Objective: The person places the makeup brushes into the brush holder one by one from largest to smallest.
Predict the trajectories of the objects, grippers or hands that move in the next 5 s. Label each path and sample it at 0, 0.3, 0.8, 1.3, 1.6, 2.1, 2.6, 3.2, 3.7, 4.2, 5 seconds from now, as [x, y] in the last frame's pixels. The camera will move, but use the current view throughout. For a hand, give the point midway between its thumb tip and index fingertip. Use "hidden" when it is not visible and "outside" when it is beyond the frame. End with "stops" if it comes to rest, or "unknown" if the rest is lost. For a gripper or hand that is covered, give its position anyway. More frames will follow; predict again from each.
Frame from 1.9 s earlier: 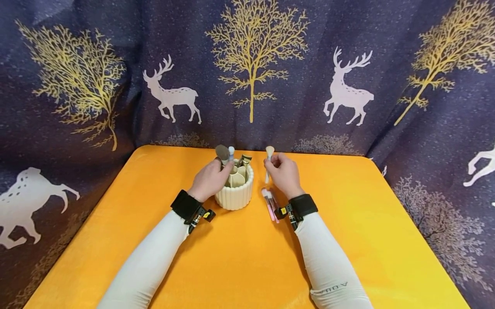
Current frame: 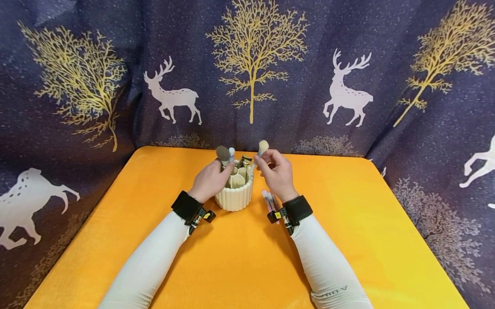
pale blue makeup brush with cream bristles: [258, 158] [256, 159] [251, 170] hidden hidden hidden hidden hidden hidden hidden hidden
right hand: [256, 158] [255, 159] [251, 159] [255, 156] [259, 155] [260, 155] [262, 161] [270, 185] [272, 192] [274, 197] [275, 198]

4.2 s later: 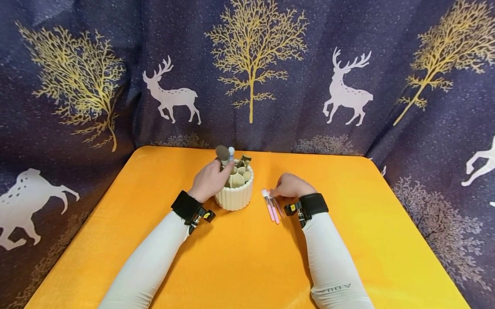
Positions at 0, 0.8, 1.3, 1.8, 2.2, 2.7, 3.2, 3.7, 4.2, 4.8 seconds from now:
reddish-brown makeup brush: [277, 204] [277, 204] [279, 203] [280, 203] [280, 202] [280, 195] [277, 184] [273, 170] [268, 164] [261, 159]
right hand: [274, 196] [275, 198] [275, 199] [275, 199] [276, 199] [274, 188] [273, 177] [272, 164] [268, 159] [262, 155]

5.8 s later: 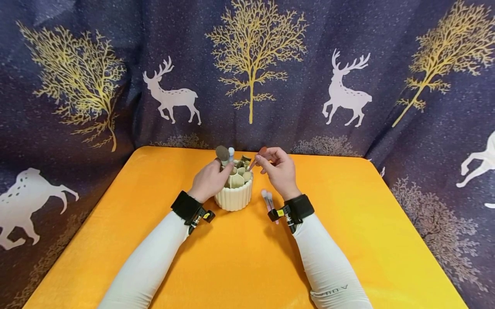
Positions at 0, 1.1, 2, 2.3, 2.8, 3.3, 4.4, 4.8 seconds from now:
right hand: [258, 156] [260, 155] [265, 167] [266, 173] [271, 190] [272, 198] stops

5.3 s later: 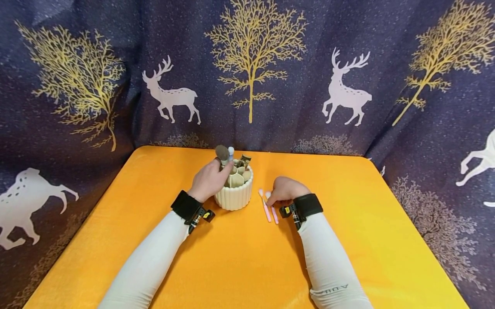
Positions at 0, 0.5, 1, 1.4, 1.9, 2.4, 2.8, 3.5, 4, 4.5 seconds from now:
larger pink makeup brush: [273, 209] [275, 204] [278, 198] [276, 186] [272, 169] [268, 159] [264, 156] [256, 156] [254, 158] [250, 164]
right hand: [273, 206] [276, 202] [274, 196] [272, 183] [272, 164] [268, 157] [265, 154] [258, 155] [255, 158] [251, 158]

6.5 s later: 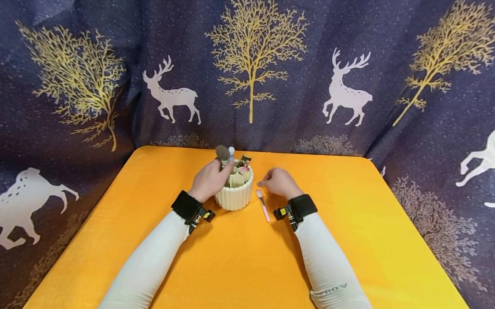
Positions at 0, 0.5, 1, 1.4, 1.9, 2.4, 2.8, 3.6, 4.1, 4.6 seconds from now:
smaller pink makeup brush: [264, 207] [264, 207] [264, 206] [264, 207] [266, 204] [267, 200] [268, 193] [267, 166] [264, 159] [264, 155]
right hand: [261, 185] [262, 199] [262, 204] [262, 205] [266, 206] [264, 200] [263, 190] [267, 165] [263, 158] [263, 154]

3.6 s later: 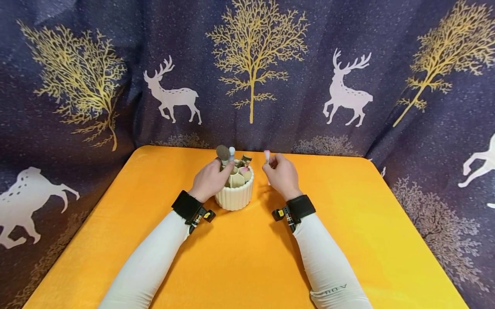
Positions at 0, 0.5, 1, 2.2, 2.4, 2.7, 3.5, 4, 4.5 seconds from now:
smaller pink makeup brush: [268, 167] [265, 160] [264, 155] [251, 158] [250, 159] [248, 161] [242, 168] stops
right hand: [267, 165] [264, 158] [264, 154] [251, 157] [249, 158] [247, 160] [243, 162] [242, 163] [240, 168]

